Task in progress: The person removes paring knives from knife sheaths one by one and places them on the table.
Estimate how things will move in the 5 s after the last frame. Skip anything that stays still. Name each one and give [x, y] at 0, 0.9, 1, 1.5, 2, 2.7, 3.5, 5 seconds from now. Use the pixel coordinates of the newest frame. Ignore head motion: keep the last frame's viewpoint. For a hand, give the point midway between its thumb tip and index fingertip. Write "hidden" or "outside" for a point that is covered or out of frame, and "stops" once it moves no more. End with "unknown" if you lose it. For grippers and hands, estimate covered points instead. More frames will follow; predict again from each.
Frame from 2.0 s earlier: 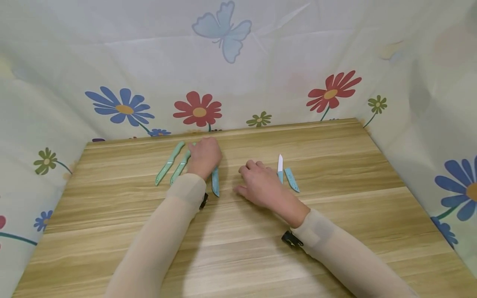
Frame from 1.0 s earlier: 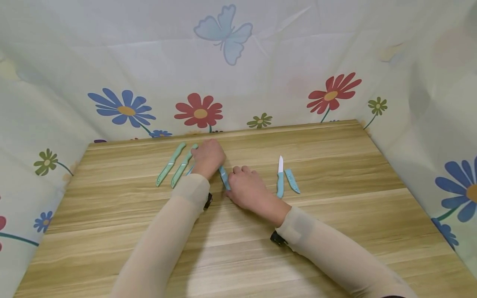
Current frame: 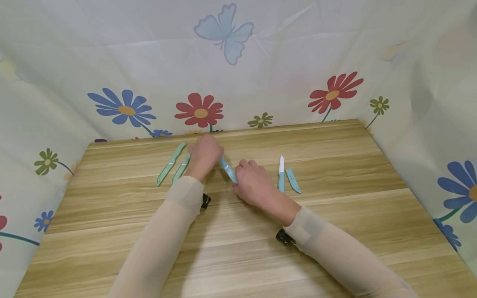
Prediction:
blue-handled paring knife: [225, 165] [229, 155] [231, 156] [235, 157] [235, 157] [235, 163] [236, 165] [233, 167]
blue knife sheath: [233, 175] [242, 165] [245, 165] [251, 163] [252, 160] [251, 162] [252, 164] [248, 165]
left hand: [213, 151] [211, 140] [210, 140] [211, 146] [210, 151] [210, 159] [210, 162] [225, 167]
right hand: [234, 181] [245, 170] [247, 169] [252, 165] [253, 161] [253, 161] [250, 165] [247, 166]

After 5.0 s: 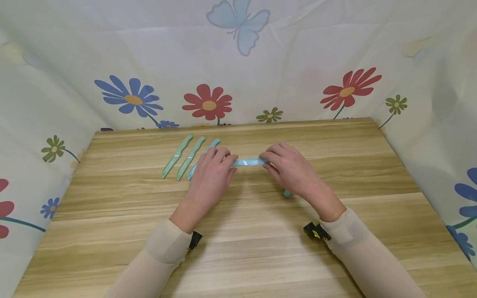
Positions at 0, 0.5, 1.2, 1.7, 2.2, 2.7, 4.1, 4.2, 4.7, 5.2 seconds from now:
right hand: [256, 163] [255, 163] [252, 163] [248, 168] stops

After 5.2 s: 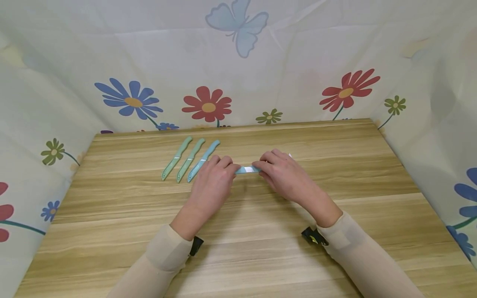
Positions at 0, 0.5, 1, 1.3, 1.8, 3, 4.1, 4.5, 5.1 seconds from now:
blue-handled paring knife: [244, 170] [243, 169] [242, 169] [241, 169] [240, 169] [239, 169] [238, 168] [236, 166] [235, 163]
blue knife sheath: [256, 170] [257, 169] [257, 168] [258, 168] [258, 168] [261, 167] [264, 166] [266, 164] [271, 161]
left hand: [232, 171] [231, 171] [230, 170] [230, 170] [229, 169] [227, 170] [226, 170] [223, 169] [222, 167]
right hand: [252, 170] [252, 169] [252, 169] [253, 169] [253, 168] [256, 168] [260, 166] [262, 164] [266, 163]

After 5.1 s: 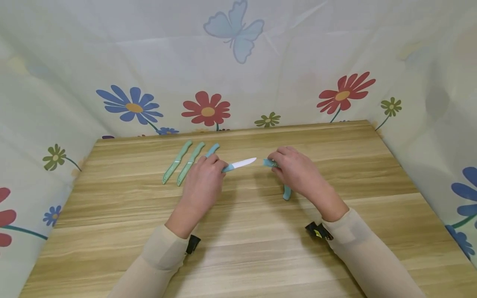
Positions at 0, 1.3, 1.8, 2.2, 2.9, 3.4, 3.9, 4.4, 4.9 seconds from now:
blue-handled paring knife: [234, 166] [254, 169] [261, 168] [265, 168] [273, 167] stops
left hand: [222, 169] [238, 170] [245, 171] [251, 172] [258, 172] [259, 172] stops
right hand: [265, 165] [271, 166] [271, 165] [271, 167] [271, 172] stops

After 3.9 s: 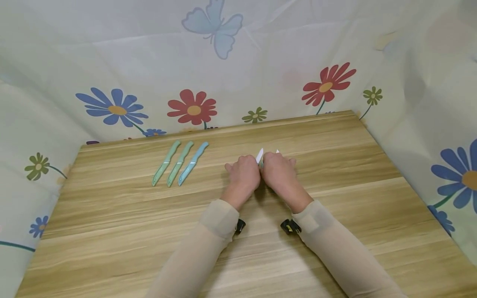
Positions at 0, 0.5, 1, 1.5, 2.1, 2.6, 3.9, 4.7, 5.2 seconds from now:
left hand: [249, 168] [249, 170] [250, 171] [251, 171] [247, 169] [241, 165] [211, 157] [200, 147] [200, 148]
right hand: [259, 168] [260, 169] [261, 168] [260, 168] [260, 165] [257, 162] [242, 169] [233, 174] [231, 175]

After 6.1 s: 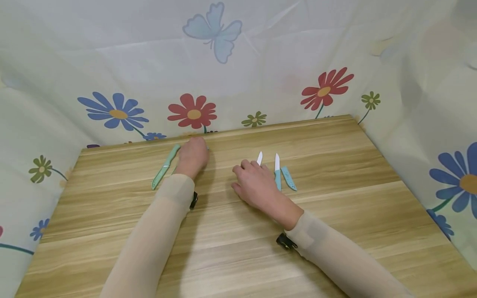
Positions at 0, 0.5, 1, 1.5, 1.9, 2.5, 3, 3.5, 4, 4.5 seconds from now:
blue-handled paring knife: hidden hidden [203, 166] [204, 167] [205, 167] [207, 165] [209, 161] [212, 159] [216, 160] [216, 156]
blue knife sheath: hidden [198, 181] [207, 182] [210, 181] [211, 179] [213, 174] [217, 170] [220, 169] [224, 169] [232, 166]
right hand: [229, 178] [227, 178] [216, 180] [208, 187] [210, 186] [217, 181] [220, 178] [222, 177] [225, 175] [233, 169]

